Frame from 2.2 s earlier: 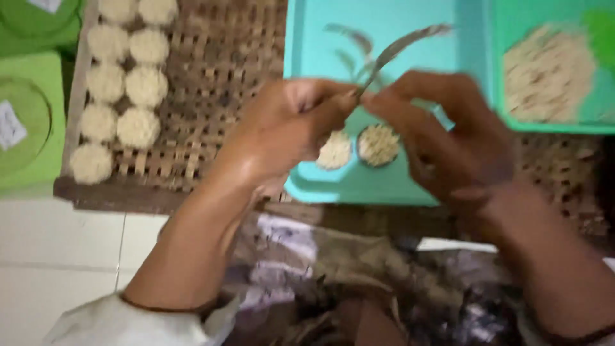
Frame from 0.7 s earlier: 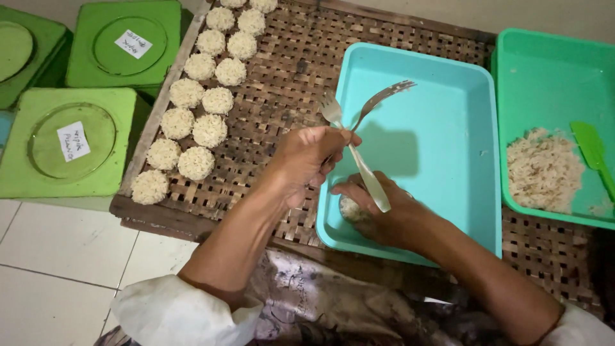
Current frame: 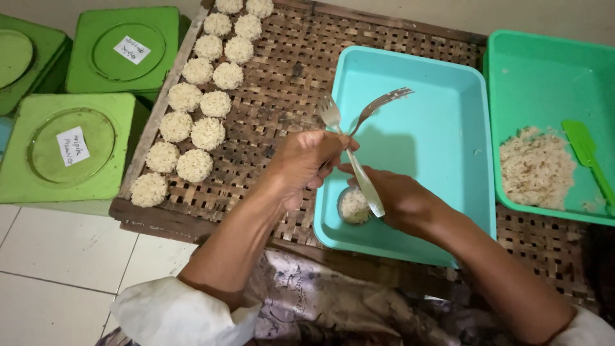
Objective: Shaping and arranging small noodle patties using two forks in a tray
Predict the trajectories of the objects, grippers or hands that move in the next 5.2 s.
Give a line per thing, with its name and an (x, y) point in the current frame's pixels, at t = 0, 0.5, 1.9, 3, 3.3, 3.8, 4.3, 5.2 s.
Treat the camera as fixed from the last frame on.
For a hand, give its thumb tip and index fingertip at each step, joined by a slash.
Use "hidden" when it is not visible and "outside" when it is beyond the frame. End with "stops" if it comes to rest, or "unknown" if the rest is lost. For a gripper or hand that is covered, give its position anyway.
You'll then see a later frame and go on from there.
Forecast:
shiny silver fork: (350, 154) (352, 156) (354, 156) (338, 147) (342, 148) (344, 150) (346, 155) (356, 159)
darker metal fork: (352, 134) (353, 135) (355, 135) (338, 128) (343, 131) (346, 130) (348, 134) (360, 141)
dark ring mold: (355, 205) (355, 204) (352, 204) (353, 170) stops
dark ring mold: (398, 209) (398, 209) (398, 209) (398, 209) (401, 209) (415, 171) (397, 174) (409, 170)
left hand: (343, 141)/(345, 151) (346, 142)/(346, 152) (347, 143)/(351, 151) (331, 136)/(332, 143) (335, 136)/(333, 146) (339, 135)/(335, 148) (344, 140)/(341, 151) (349, 149)/(348, 163)
right hand: (372, 212)/(346, 169) (376, 199)/(349, 177) (357, 224)/(332, 192) (399, 197)/(382, 168) (394, 228)/(382, 182) (405, 190)/(399, 141) (403, 162)/(389, 148) (575, 115)/(575, 131)

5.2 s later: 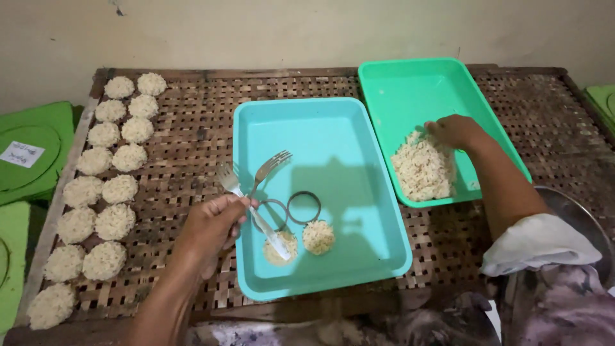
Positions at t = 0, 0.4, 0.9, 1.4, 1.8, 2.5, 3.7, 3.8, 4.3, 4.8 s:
darker metal fork: (252, 192) (254, 192) (259, 195) stops
left hand: (243, 203)/(246, 216) (245, 202)/(247, 216) (251, 206)/(259, 209) (251, 206)/(254, 218) (255, 208)/(255, 219) (255, 205)/(255, 220) (262, 207)/(260, 216) (262, 208)/(261, 215) stops
right hand: (430, 121)/(437, 131) (432, 129)/(434, 132) (447, 142)/(437, 128) (445, 145)/(441, 125) (445, 146)/(443, 129) (422, 139)/(429, 139) (458, 134)/(461, 129) (438, 139)/(434, 132) (465, 152)/(462, 146) (472, 163)/(470, 148)

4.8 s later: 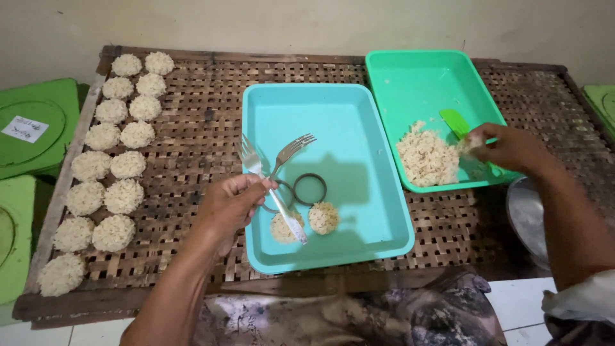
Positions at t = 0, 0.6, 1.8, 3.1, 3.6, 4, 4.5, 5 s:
shiny silver fork: (271, 190) (237, 175) (235, 171) (236, 172) (239, 174) (245, 175) (250, 181) (253, 181)
darker metal fork: (271, 176) (232, 158) (230, 157) (233, 157) (236, 158) (243, 162) (247, 166) (249, 166)
small clump of noodles: (470, 145) (342, 147) (272, 198) (275, 196) (279, 195) stops
left hand: (269, 187)/(268, 192) (231, 163)/(230, 176) (227, 165)/(229, 174) (230, 165)/(231, 175) (233, 168)/(235, 176) (240, 171)/(242, 180) (247, 176)/(249, 185) (248, 175)/(252, 184)
right hand: (474, 155)/(473, 141) (359, 146)/(344, 132) (278, 184)/(271, 188) (286, 183)/(281, 184) (260, 208)/(261, 191) (320, 151)/(311, 147) (415, 131)/(414, 126) (418, 128)/(423, 128)

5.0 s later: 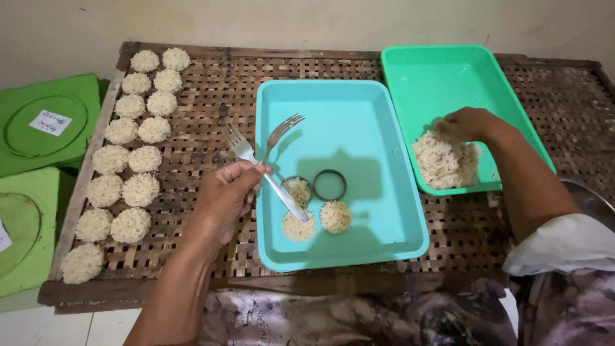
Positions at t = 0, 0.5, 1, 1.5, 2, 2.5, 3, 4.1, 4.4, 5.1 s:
shiny silver fork: (266, 176) (266, 174) (262, 176) (271, 178) (275, 178) (280, 178) (283, 176) (284, 177) (279, 175) (250, 168)
darker metal fork: (263, 161) (265, 159) (261, 161) (269, 164) (273, 163) (278, 163) (283, 162) (285, 164) (279, 161) (248, 155)
small clump of noodles: hidden hidden hidden hidden hidden hidden hidden hidden (491, 128) (324, 179)
left hand: (262, 170)/(266, 178) (261, 165)/(259, 180) (257, 168)/(256, 182) (265, 169)/(265, 183) (271, 169)/(271, 185) (275, 168)/(274, 182) (280, 172)/(285, 175) (282, 174)/(287, 179) (278, 171)/(281, 178) (245, 159)/(246, 171)
right hand: (437, 126)/(443, 126) (425, 114)/(416, 102) (395, 113)/(397, 104) (448, 127)/(442, 130) (435, 126)/(439, 128) (438, 141)/(444, 135) (459, 134)/(465, 135) (472, 159)/(463, 147) (493, 132)/(485, 122) (332, 177)/(310, 168)

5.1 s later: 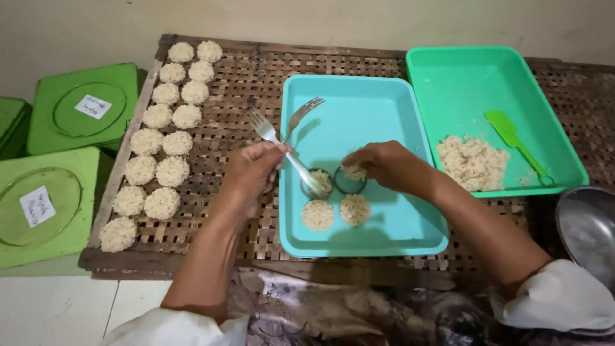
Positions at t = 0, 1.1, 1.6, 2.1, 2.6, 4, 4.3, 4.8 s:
shiny silver fork: (287, 155) (318, 159) (408, 119) (416, 125) (424, 136) (391, 151) (387, 153) (384, 157)
darker metal fork: (285, 142) (321, 150) (308, 163) (311, 177) (304, 175) (320, 171) stops
left hand: (283, 147)/(283, 157) (322, 155)/(323, 163) (305, 172)/(311, 161) (303, 184)/(309, 177) (301, 181)/(307, 175) (310, 180)/(315, 175) stops
right hand: (362, 169)/(342, 160) (323, 194)/(316, 177) (419, 134)/(421, 116) (444, 129)/(453, 120) (451, 118)/(442, 118) (392, 147)/(385, 147) stops

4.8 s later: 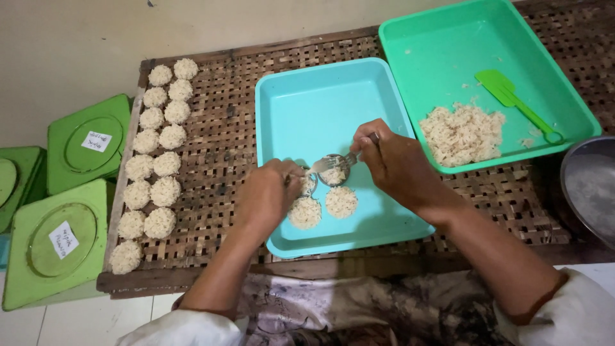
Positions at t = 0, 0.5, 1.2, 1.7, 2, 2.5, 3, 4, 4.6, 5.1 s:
darker metal fork: (304, 173) (304, 174) (297, 173) (302, 172) (304, 171) (304, 171) (304, 172) (294, 174) (293, 174) (284, 179)
left hand: (293, 182)/(298, 179) (294, 183)/(300, 179) (288, 182)/(293, 178) (290, 180)/(296, 174) (295, 183)/(300, 178) (296, 182)/(302, 177) (291, 184)/(299, 178) (285, 181)/(289, 176) (286, 182)/(290, 178) (282, 188)/(288, 186)

